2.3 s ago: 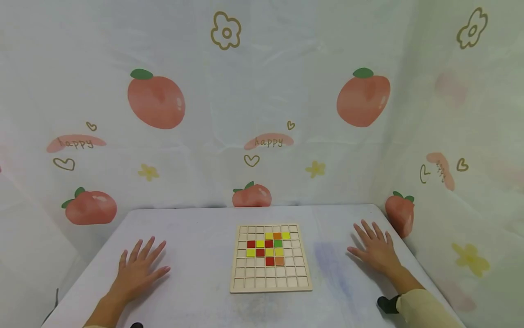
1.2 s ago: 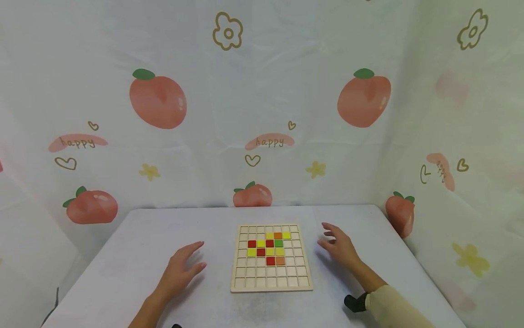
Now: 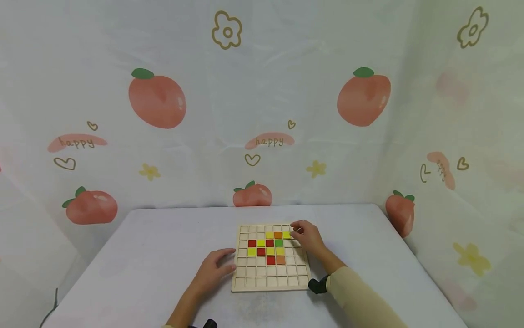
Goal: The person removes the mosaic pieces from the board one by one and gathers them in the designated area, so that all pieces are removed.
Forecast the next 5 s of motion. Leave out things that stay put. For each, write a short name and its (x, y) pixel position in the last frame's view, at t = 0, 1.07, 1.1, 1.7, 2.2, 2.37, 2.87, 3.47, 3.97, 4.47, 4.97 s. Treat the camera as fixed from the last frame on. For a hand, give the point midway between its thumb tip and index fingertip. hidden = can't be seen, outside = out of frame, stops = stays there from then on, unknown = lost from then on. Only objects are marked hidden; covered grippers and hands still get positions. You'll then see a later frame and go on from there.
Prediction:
bright yellow square tile: (287, 235) (286, 235) (286, 235) (286, 234) (286, 234) (287, 233) (296, 231) (306, 231) (310, 230) stops
right hand: (289, 232) (283, 238) (283, 238) (284, 237) (284, 235) (284, 235) (294, 232) (304, 232) (310, 232) (312, 231) (308, 227)

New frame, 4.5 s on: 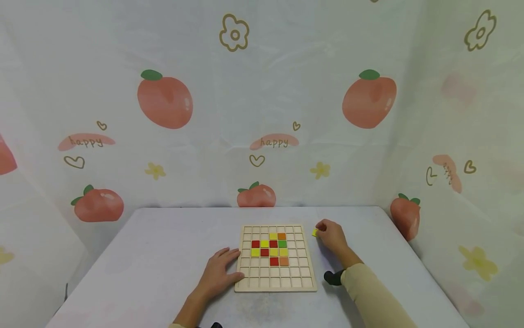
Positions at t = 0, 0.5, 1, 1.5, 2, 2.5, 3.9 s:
right hand: (316, 233) (312, 228) (302, 228) (294, 231) (288, 233) (280, 235) (278, 238)

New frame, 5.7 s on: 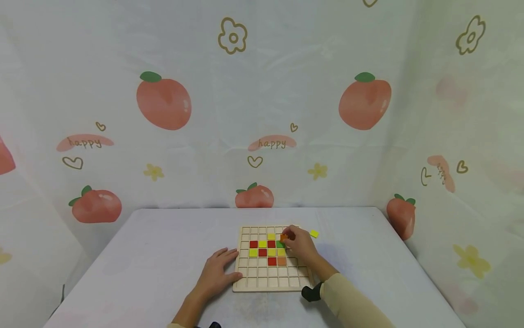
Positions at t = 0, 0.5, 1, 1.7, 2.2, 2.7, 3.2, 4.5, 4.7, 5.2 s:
orange square tile: (284, 238) (293, 239) (304, 238) (318, 238) (323, 237) (324, 237) (325, 236) hidden hidden hidden
right hand: (280, 240) (290, 240) (302, 240) (316, 239) (322, 239) (323, 238) (323, 237) (316, 231) (312, 229) (299, 230)

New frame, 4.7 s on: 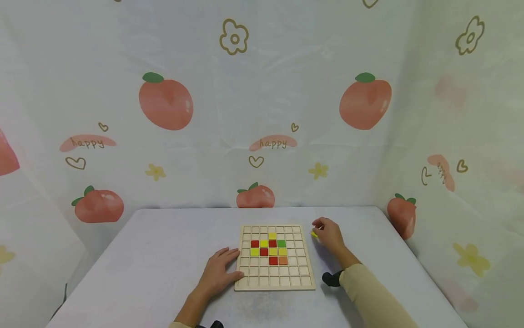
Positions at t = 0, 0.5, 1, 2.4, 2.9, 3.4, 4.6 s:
green square tile: (282, 243) (282, 243) (282, 243) (281, 243) (282, 242) (281, 243) (294, 236)
right hand: (313, 229) (300, 229) (288, 232) (279, 244) (278, 244) (278, 245) (293, 237)

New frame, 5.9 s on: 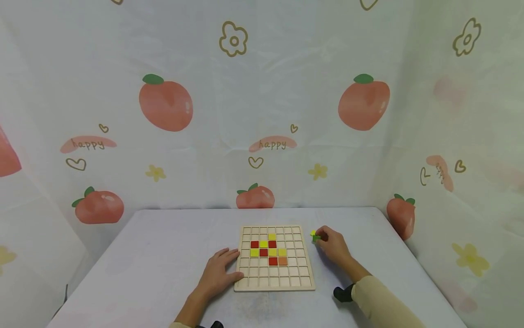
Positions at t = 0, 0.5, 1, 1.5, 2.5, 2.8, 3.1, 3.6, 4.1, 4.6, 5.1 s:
green square tile: (316, 238) (327, 239) (334, 239) stops
right hand: (316, 240) (326, 241) (333, 241) (335, 239) (329, 229) (322, 227) (315, 229) (303, 234) (290, 241) (282, 250) (280, 255)

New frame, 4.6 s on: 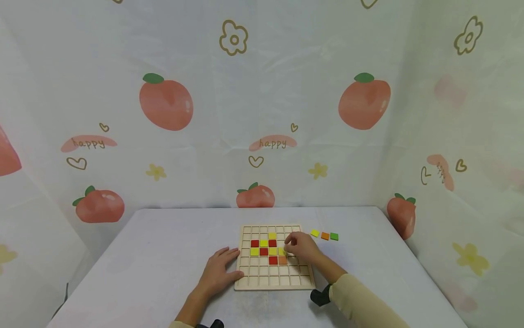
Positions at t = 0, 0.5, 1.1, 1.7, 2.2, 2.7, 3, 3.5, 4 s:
pale yellow square tile: (282, 251) (281, 251) (282, 250) (284, 248) (293, 245) (303, 240) (310, 237) (325, 233) (335, 234)
right hand: (283, 249) (281, 254) (281, 252) (280, 252) (290, 247) (301, 241) (309, 238) (324, 233) (336, 234)

